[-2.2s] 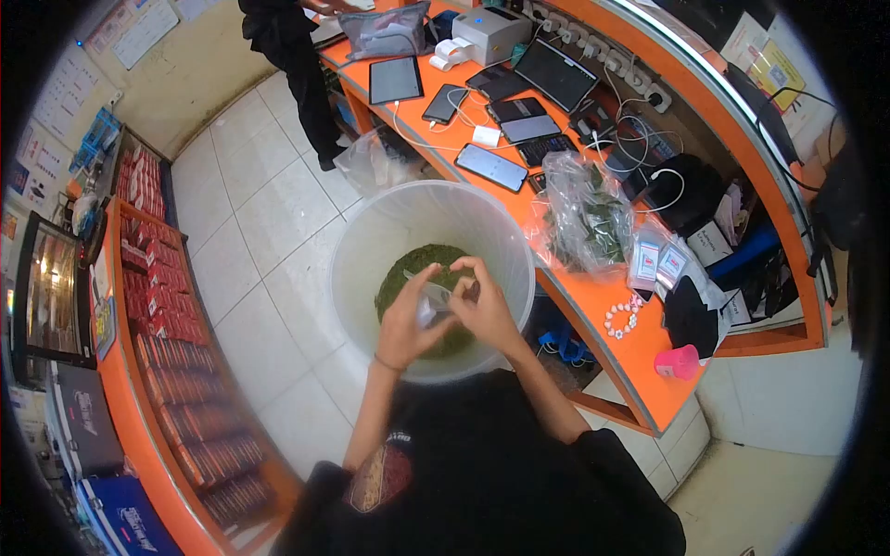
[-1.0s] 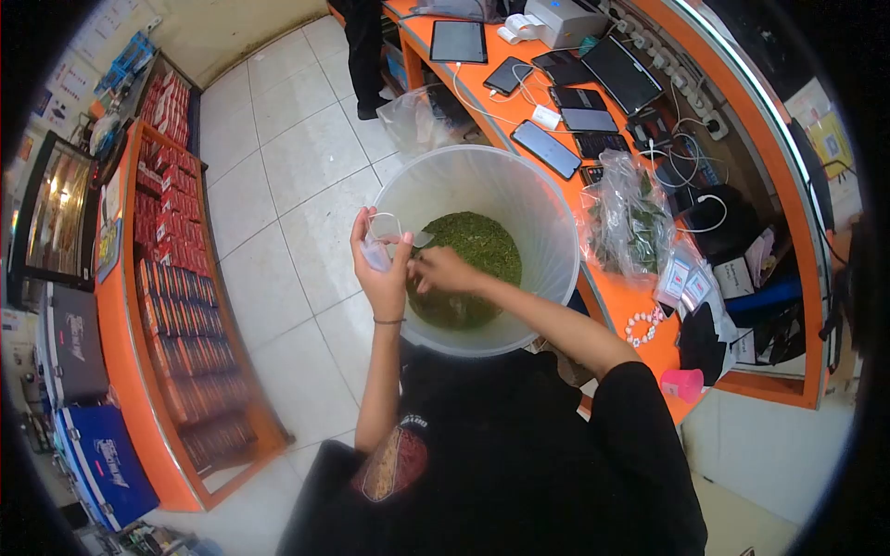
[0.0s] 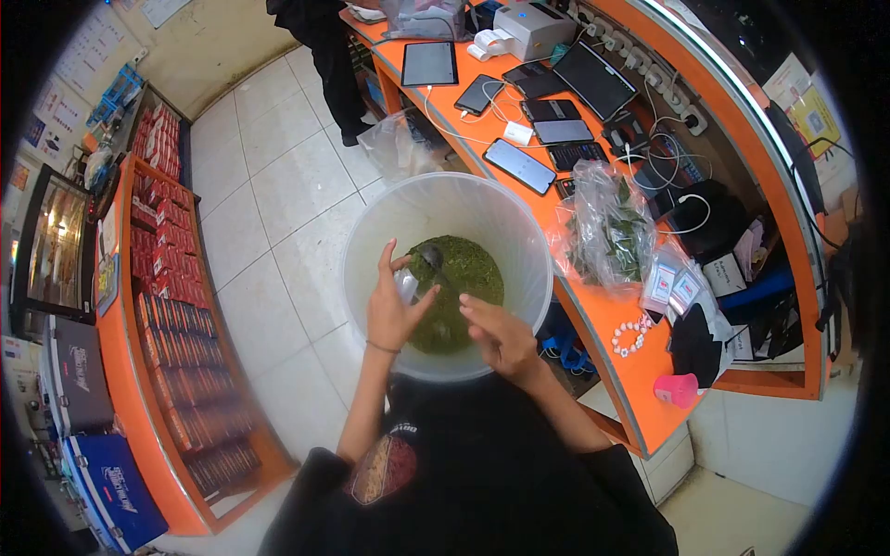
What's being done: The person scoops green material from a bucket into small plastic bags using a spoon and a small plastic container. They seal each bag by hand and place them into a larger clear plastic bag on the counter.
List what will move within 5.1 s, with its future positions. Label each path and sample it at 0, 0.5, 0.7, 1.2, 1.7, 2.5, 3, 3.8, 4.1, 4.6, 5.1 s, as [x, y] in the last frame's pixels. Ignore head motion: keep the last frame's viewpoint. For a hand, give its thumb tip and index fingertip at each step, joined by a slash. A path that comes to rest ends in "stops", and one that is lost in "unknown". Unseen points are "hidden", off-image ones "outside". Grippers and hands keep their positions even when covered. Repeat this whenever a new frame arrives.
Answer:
black long-handled spoon: [445, 279] [470, 303] [462, 286] [478, 277] [472, 289] [496, 289] hidden hidden hidden hidden [478, 281]
small clear zip bag: [417, 274] [424, 280] [428, 286] [439, 293] [440, 306] [416, 270] hidden hidden hidden hidden hidden
small clear zip bag: hidden hidden hidden hidden hidden hidden hidden [458, 271] [472, 267] [455, 283] [447, 293]
stack of empty zip bags: [405, 286] [410, 290] [415, 295] [399, 292] [399, 298] [375, 268] [512, 221] [418, 267] [434, 290] [430, 294] [431, 300]
left hand: [436, 285]/[391, 237] [439, 288]/[397, 237] [444, 297]/[410, 243] [424, 279]/[424, 279] [423, 282]/[423, 281] [399, 251]/[399, 258] [547, 223]/[537, 190] [418, 261]/[413, 240] [463, 285]/[453, 286] [442, 288]/[434, 286] [445, 288]/[441, 269]
right hand: [468, 321]/[469, 306] [469, 304]/[473, 301] [443, 282]/[455, 275] [454, 277]/[457, 276] [453, 287]/[455, 286] [481, 287]/[484, 288] [490, 286]/[491, 285] [485, 276]/[487, 273] [466, 287]/[470, 288] [459, 293]/[470, 291] [465, 283]/[477, 262]

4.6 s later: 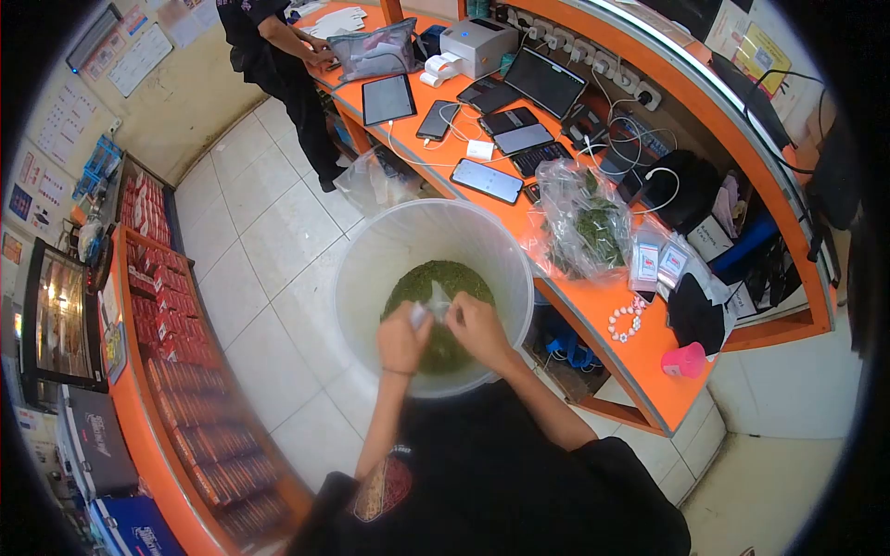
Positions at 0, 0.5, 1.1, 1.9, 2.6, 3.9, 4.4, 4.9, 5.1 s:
black long-handled spoon: hidden [458, 295] [429, 278] [392, 331] [459, 278] [466, 305] [450, 285] [461, 300] [466, 302]
small clear zip bag: [438, 302] [431, 311] [377, 298] [349, 299] [358, 298] [413, 298] [426, 307] [430, 319] [436, 321]
stack of empty zip bags: [417, 316] [416, 320] [365, 320] [339, 322] [349, 320] [399, 313] stops
left hand: [427, 308]/[420, 308] [428, 307]/[420, 290] [389, 304]/[366, 279] [364, 301]/[330, 278] [374, 297]/[339, 277] [428, 304]/[383, 268] [419, 306]/[415, 298] [414, 298]/[415, 297] [420, 297]/[422, 297]
right hand: [443, 310]/[453, 306] [446, 299]/[454, 278] [427, 257]/[432, 268] [388, 335]/[394, 337] [486, 239]/[474, 253] [444, 308]/[447, 302] [440, 297]/[444, 291] stops

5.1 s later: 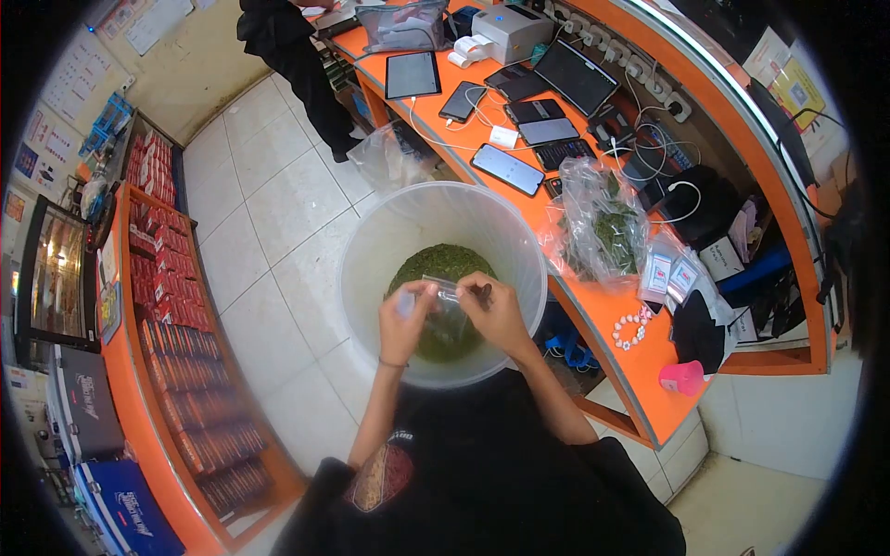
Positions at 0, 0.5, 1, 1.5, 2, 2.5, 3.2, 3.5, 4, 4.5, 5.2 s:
small clear zip bag: [446, 311] [447, 304] [451, 302] [608, 192] [618, 189] hidden hidden hidden hidden hidden hidden
stack of empty zip bags: [405, 303] [411, 302] [419, 306] [567, 191] hidden hidden [662, 201] hidden hidden hidden [609, 278]
large clear plastic bag of green packets: [601, 222] [601, 222] [601, 222] [601, 222] [601, 222] [600, 233] [631, 238] [615, 228] [618, 233] [607, 232] [610, 233]
left hand: [433, 284]/[433, 284] [436, 280]/[440, 282] [446, 294]/[444, 295] [591, 186]/[585, 177] [622, 228]/[623, 205] [626, 200]/[637, 189] [667, 217]/[669, 194] [592, 279]/[586, 252] [622, 247]/[621, 227] [591, 281]/[581, 261] [608, 289]/[602, 272]
right hand: [459, 289]/[462, 286] [458, 292]/[462, 287] [463, 302]/[469, 295] [482, 308]/[489, 294] [484, 308]/[490, 292] [483, 315]/[491, 301] [484, 315]/[492, 293] [479, 316]/[486, 299] [482, 315]/[486, 299] [485, 317]/[484, 306] [480, 299]/[477, 290]

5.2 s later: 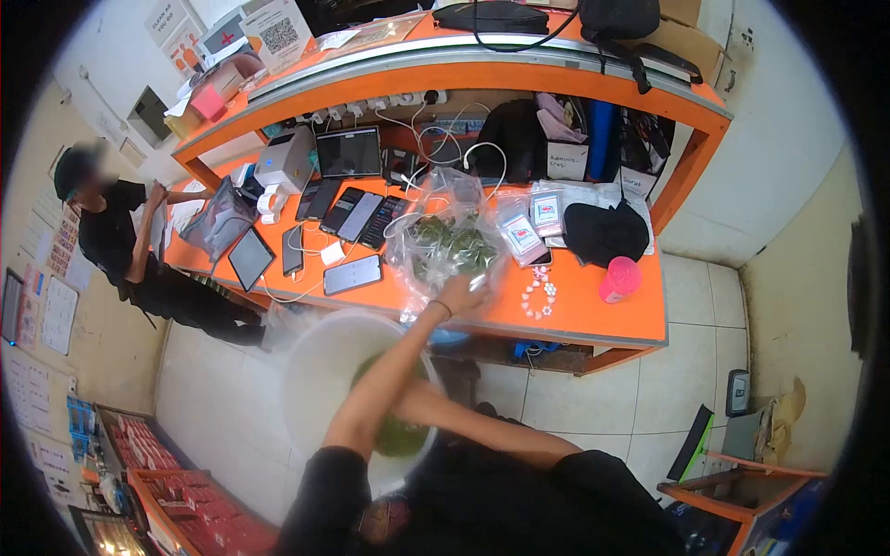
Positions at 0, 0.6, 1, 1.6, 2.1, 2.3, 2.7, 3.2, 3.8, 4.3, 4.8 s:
small clear zip bag: hidden hidden hidden hidden [353, 405] [358, 403] [350, 391] [345, 402] [337, 408] [367, 404] [343, 389]
stack of empty zip bags: [477, 282] [424, 301] [378, 316] [342, 417] [350, 419] [346, 416] [335, 425] [342, 429] [350, 426] [372, 424] [351, 423]
left hand: [482, 291]/[469, 284] [449, 294]/[437, 276] [392, 302]/[393, 287] [328, 407]/[332, 387] [352, 413]/[335, 393] [350, 412]/[337, 395] [334, 410]/[340, 407] [351, 411]/[357, 409] [353, 410]/[353, 410] [372, 417]/[366, 412] [349, 412]/[346, 412]
right hand: [385, 392]/[383, 386] [390, 397]/[385, 389] [399, 441]/[399, 438] [345, 403]/[349, 404] [362, 401]/[362, 398] [365, 392]/[366, 390] [365, 382]/[370, 383] [355, 415]/[363, 412] [357, 413]/[366, 408] [365, 410]/[375, 406] [350, 405]/[350, 393]

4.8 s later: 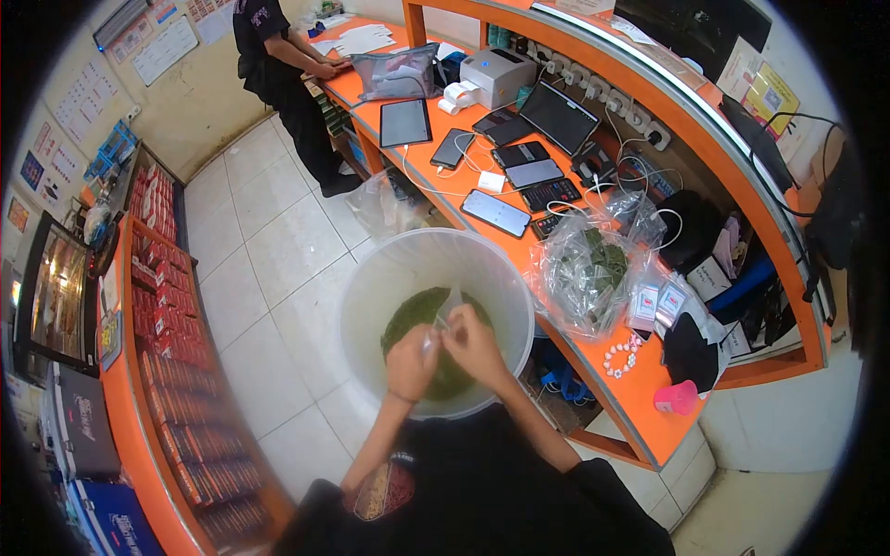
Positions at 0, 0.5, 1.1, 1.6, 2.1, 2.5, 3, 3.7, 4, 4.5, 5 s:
black long-handled spoon: hidden hidden hidden [467, 326] [433, 314] [436, 320] [439, 327] [463, 305] [434, 326] [464, 334] hidden
small clear zip bag: [449, 309] [468, 295] [440, 303] [433, 327] [390, 318] [363, 314] [361, 316] [411, 319] [412, 322] [409, 313] [426, 344]
stack of empty zip bags: [428, 343] [427, 344] [413, 334] [416, 343] [375, 333] [353, 333] [354, 332] [400, 330] [403, 327] [393, 327] [399, 340]
left hand: [437, 333]/[431, 330] [448, 326]/[443, 328] [441, 327]/[433, 319] [442, 338]/[436, 309] [404, 325]/[373, 292] [382, 320]/[345, 293] [383, 320]/[345, 295] [426, 329]/[383, 284] [435, 326]/[388, 278] [426, 322]/[377, 282] [428, 345]/[417, 296]
right hand: [445, 329]/[453, 318] [466, 317]/[470, 310] [444, 324]/[449, 313] [453, 320]/[454, 306] [436, 294]/[437, 306] [385, 351]/[393, 352] [447, 290]/[440, 308] [500, 301]/[486, 298] [452, 365]/[446, 348] [468, 341]/[466, 330] [438, 338]/[431, 325]

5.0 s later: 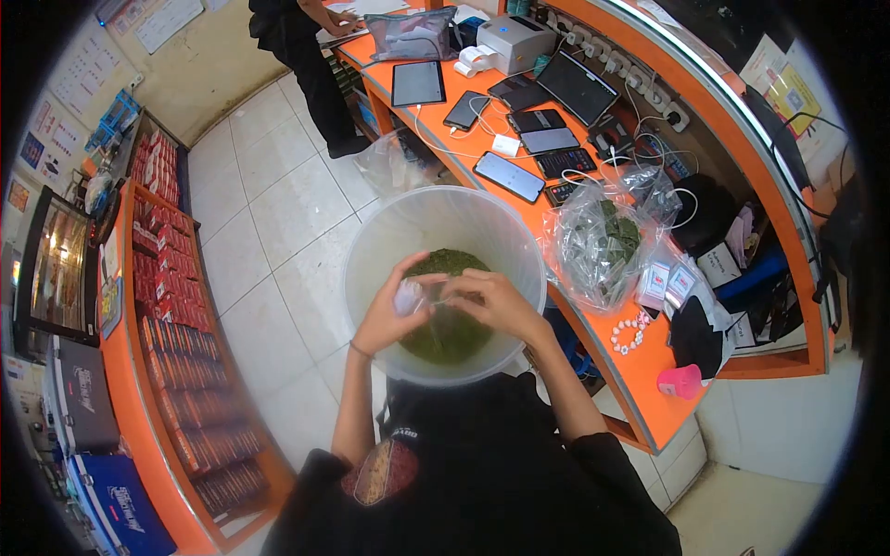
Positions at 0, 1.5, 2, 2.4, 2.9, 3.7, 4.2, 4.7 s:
black long-handled spoon: hidden [490, 291] [481, 297] [488, 301] [495, 296] [505, 288] [496, 294] [509, 286]
small clear zip bag: [437, 303] [461, 306] [455, 304] [450, 251] hidden hidden hidden hidden
stack of empty zip bags: [407, 297] [426, 292] [428, 300] [411, 247] [526, 229] [434, 277] [437, 284] [413, 277]
left hand: [439, 304]/[429, 252] [453, 279]/[451, 278] [455, 292]/[450, 287] [435, 230]/[431, 233] [552, 234]/[550, 204] [431, 263]/[427, 249] [458, 287]/[452, 271] [428, 274]/[430, 266]
right hand: [449, 297]/[442, 283] [475, 287]/[479, 281] [467, 298]/[472, 290] [479, 301]/[484, 296] [486, 294]/[488, 290] [482, 281]/[481, 282] [465, 289]/[464, 291] [481, 281]/[480, 284]

